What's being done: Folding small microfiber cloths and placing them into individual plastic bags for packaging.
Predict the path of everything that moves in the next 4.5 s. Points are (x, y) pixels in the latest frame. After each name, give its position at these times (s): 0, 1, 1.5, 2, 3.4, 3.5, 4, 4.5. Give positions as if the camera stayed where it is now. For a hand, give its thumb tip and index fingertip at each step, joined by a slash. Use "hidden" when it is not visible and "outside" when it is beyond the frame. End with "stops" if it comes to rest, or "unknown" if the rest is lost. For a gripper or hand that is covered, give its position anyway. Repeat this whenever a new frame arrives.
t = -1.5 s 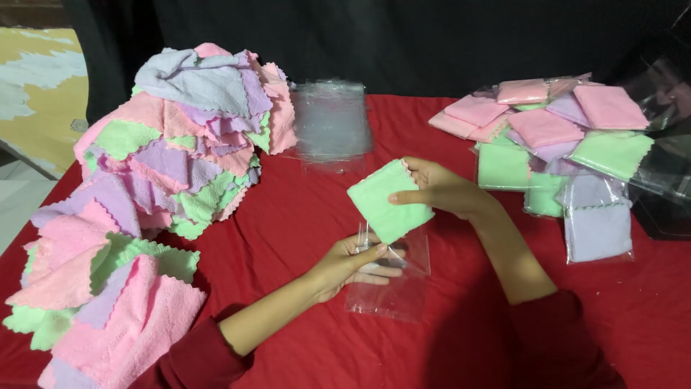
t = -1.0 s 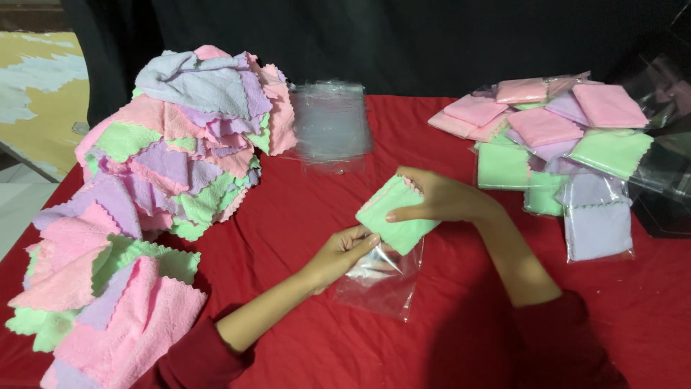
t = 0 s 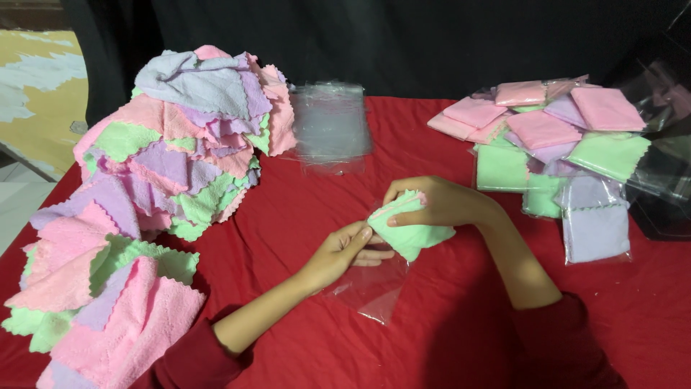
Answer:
folded green cloth: (409, 226) (408, 237) (398, 241) (384, 232) (370, 252) (371, 253) (364, 266) (370, 239)
clear plastic bag: (370, 277) (372, 281) (373, 281) (369, 270) (370, 237) (371, 237) (366, 250) (368, 225)
left hand: (369, 229)/(385, 221) (377, 236)/(393, 227) (384, 257)/(396, 242) (377, 236)/(385, 221) (363, 214)/(373, 192) (365, 216)/(374, 193) (358, 209)/(367, 196) (344, 201)/(328, 167)
right hand: (391, 227)/(386, 209) (387, 239)/(378, 216) (383, 240)/(369, 214) (380, 220)/(376, 190) (382, 198)/(373, 228) (385, 194)/(372, 225) (369, 217)/(370, 245) (372, 195)/(365, 171)

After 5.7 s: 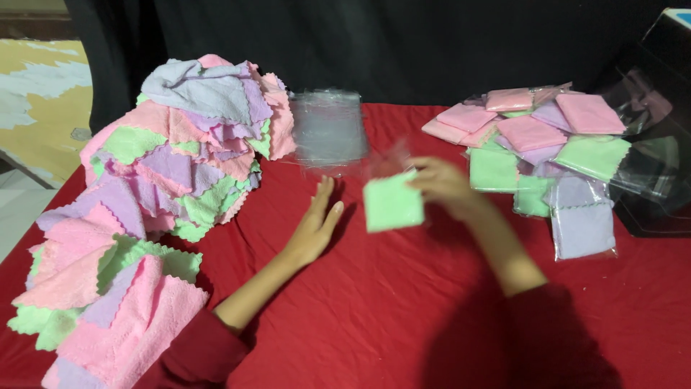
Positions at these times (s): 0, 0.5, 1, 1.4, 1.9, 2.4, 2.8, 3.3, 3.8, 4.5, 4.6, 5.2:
folded green cloth: (393, 202) (511, 105) stops
clear plastic bag: (391, 189) (513, 101) stops
pink and lilac cloth: (138, 323) (138, 323) (138, 323) (138, 323) (166, 315) (315, 233) (272, 220) (365, 146) (367, 248) (374, 248) stops
pink cloth with lilac corner: hidden hidden hidden hidden hidden (282, 285) (232, 274) (198, 273) stops
left hand: (341, 205)/(332, 180) (287, 224)/(267, 204) (146, 261)/(135, 246) (189, 270)/(190, 255) (182, 256)/(199, 237) (303, 214)/(299, 185) (215, 227)/(216, 210) (281, 163)/(269, 161) (280, 259)/(292, 252) (342, 245)/(325, 212) (335, 247)/(318, 214) (305, 263)/(290, 259)
right hand: (410, 183)/(410, 160) (502, 130)/(526, 114) (372, 221)/(369, 219) (360, 237)/(357, 231) (337, 240)/(329, 229) (313, 199)/(306, 190) (314, 181)/(311, 183) (436, 129)/(437, 121) (416, 287)/(423, 286) (396, 242)/(404, 210) (411, 240)/(421, 209) (426, 214)/(421, 199)

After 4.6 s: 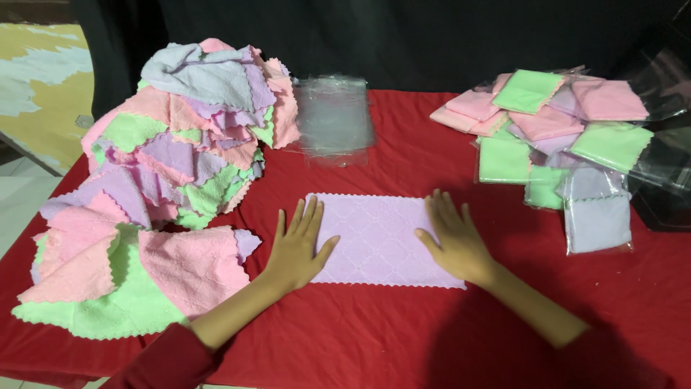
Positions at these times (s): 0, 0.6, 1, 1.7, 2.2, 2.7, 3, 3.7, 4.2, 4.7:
pink and lilac cloth: (378, 240) (378, 240) (379, 241) (395, 240) (398, 240) (398, 241) (377, 228) (370, 229) (372, 241) (372, 241)
left hand: (339, 239)/(322, 204) (309, 254)/(293, 250) (306, 269)/(297, 262) (368, 224)/(361, 218) (382, 253)/(375, 211) (383, 252)/(376, 209) (353, 193)/(371, 210) (345, 212)/(341, 213) (363, 239)/(358, 207) (367, 245)/(358, 206)
right hand: (417, 232)/(428, 200) (433, 206)/(428, 190) (401, 220)/(395, 210) (378, 232)/(379, 208) (396, 247)/(393, 221) (442, 269)/(456, 267) (382, 255)/(360, 236) (339, 281)/(345, 269) (364, 233)/(368, 201) (383, 291)/(387, 224)

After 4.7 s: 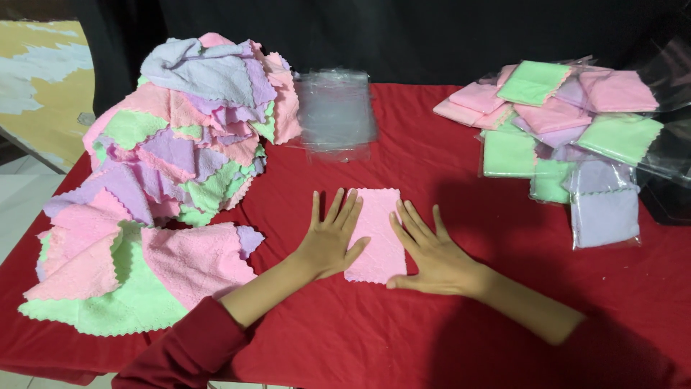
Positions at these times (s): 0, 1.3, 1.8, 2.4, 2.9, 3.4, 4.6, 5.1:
pink and lilac cloth: (376, 236) (373, 227) (370, 221) (371, 223) (370, 224) (378, 221) stops
clear plastic bag: hidden hidden hidden hidden hidden hidden (332, 120) (386, 130)
left hand: (369, 240)/(361, 201) (361, 253)/(362, 233) (357, 217)/(353, 211) (364, 200)/(355, 196) (370, 206)/(361, 200) (383, 230)/(374, 196) (354, 153)/(354, 142) (345, 145)/(352, 132)
right hand: (387, 286)/(390, 219) (395, 232)/(386, 229) (384, 207)/(381, 205) (392, 209)/(392, 199) (372, 229)/(380, 197) (377, 234)/(382, 197) (417, 162)/(411, 154) (404, 136)/(385, 143)

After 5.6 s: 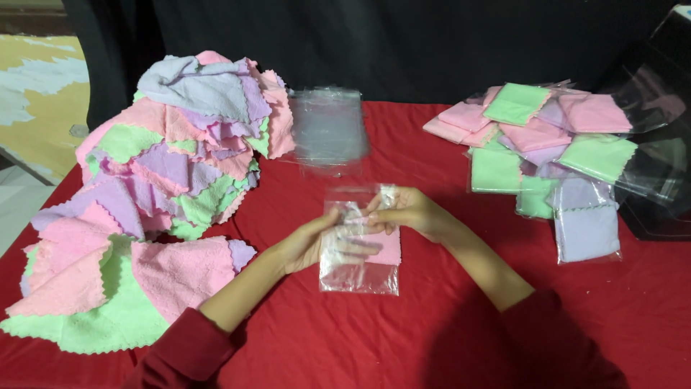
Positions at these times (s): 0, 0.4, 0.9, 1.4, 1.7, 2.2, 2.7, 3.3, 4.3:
pink and lilac cloth: (374, 241) (374, 241) (374, 241) (372, 236) (375, 238) (425, 192) (414, 195) (394, 204) (410, 223)
clear plastic bag: (361, 240) (349, 261) (395, 314) (387, 291) (388, 287) (380, 263) (377, 258) (381, 264) (374, 261)
left hand: (334, 204)/(374, 214) (346, 236)/(373, 243) (366, 285)/(385, 294) (386, 273)/(403, 270) (385, 262)/(399, 266) (377, 245)/(389, 244) (374, 237)/(386, 240) (379, 243)/(388, 237) (380, 222)/(399, 238)
right hand: (371, 218)/(368, 209) (384, 259)/(376, 250) (389, 273)/(400, 277) (373, 225)/(365, 213) (380, 242)/(378, 225) (420, 190)/(427, 174) (421, 194)/(432, 151) (395, 200)/(401, 158) (401, 214)/(395, 194)

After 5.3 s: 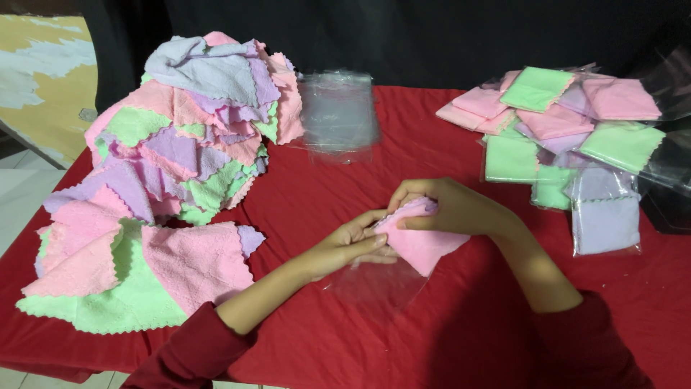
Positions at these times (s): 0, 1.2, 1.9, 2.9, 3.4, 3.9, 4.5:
pink and lilac cloth: (421, 236) (387, 237) (378, 264) (376, 217) (366, 220) (366, 220) (384, 203)
clear plastic bag: (380, 272) (379, 252) (380, 248) (373, 200) (363, 204) (363, 204) (377, 192)
left hand: (385, 238)/(399, 215) (380, 229)/(388, 210) (377, 225)/(393, 202) (350, 192)/(357, 187) (358, 207)/(344, 178) (376, 232)/(354, 196) (347, 213)/(343, 184)
right hand: (401, 229)/(389, 209) (399, 218)/(398, 211) (391, 215)/(380, 247) (395, 190)/(392, 179) (370, 211)/(366, 180) (369, 226)/(360, 190) (401, 192)/(403, 156)

